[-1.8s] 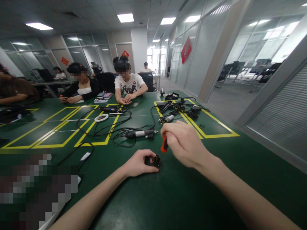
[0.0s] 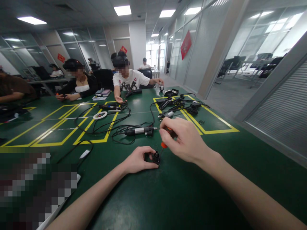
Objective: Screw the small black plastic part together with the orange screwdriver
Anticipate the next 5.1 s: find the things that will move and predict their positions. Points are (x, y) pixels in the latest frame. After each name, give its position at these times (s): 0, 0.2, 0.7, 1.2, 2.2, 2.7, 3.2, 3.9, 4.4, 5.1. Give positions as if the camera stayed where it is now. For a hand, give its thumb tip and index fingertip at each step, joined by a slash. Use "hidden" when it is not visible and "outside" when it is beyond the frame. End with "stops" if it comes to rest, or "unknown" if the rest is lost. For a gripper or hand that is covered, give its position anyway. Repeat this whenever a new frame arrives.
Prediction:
orange and black screwdriver: (166, 140) (167, 139) (166, 140) (167, 138) (165, 137) (163, 140) (161, 141) (163, 141) (157, 141) (160, 138)
right hand: (160, 130)/(164, 136) (158, 129)/(163, 135) (158, 130)/(162, 135) (161, 131)/(162, 133) (158, 136)/(158, 136) (152, 138)/(154, 128) (158, 140)/(154, 143) (153, 131)/(154, 137) (151, 140)/(149, 131) (158, 122)/(157, 132)

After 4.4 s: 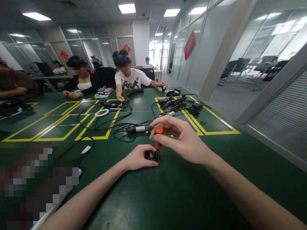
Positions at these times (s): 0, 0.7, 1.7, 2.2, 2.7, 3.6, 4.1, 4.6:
orange and black screwdriver: (159, 139) (162, 136) (164, 135) (166, 134) (166, 135) (165, 135) (167, 134) (168, 133)
right hand: (152, 138)/(150, 128) (160, 119)/(158, 130) (164, 124)/(164, 131) (162, 125)/(164, 131) (165, 127)/(165, 133) (163, 122)/(162, 137) (166, 119)/(164, 135) (167, 119)/(165, 135)

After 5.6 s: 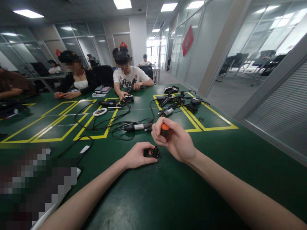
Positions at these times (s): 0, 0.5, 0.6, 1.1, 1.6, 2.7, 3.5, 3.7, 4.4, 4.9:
right hand: (162, 118)/(159, 133) (161, 118)/(158, 135) (162, 118)/(158, 132) (161, 117)/(161, 133) (161, 116)/(161, 132) (160, 117)/(158, 132) (161, 118)/(161, 128) (160, 120)/(162, 128) (162, 118)/(166, 136) (162, 121)/(165, 133)

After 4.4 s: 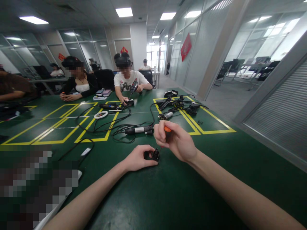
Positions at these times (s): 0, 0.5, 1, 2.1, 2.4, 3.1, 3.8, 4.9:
right hand: (162, 121)/(166, 139) (163, 124)/(166, 136) (163, 123)/(165, 136) (162, 122)/(161, 137) (164, 123)/(163, 129) (164, 121)/(162, 133) (165, 120)/(163, 135) (164, 122)/(165, 138)

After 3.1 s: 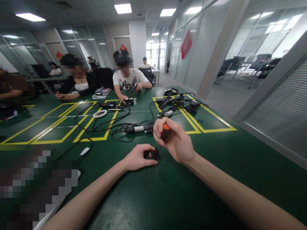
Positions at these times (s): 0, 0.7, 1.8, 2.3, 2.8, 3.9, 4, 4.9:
right hand: (164, 120)/(162, 132) (164, 119)/(163, 134) (164, 120)/(165, 137) (164, 121)/(166, 137) (165, 121)/(164, 133) (163, 124)/(164, 130) (163, 123)/(163, 132) (164, 121)/(164, 134)

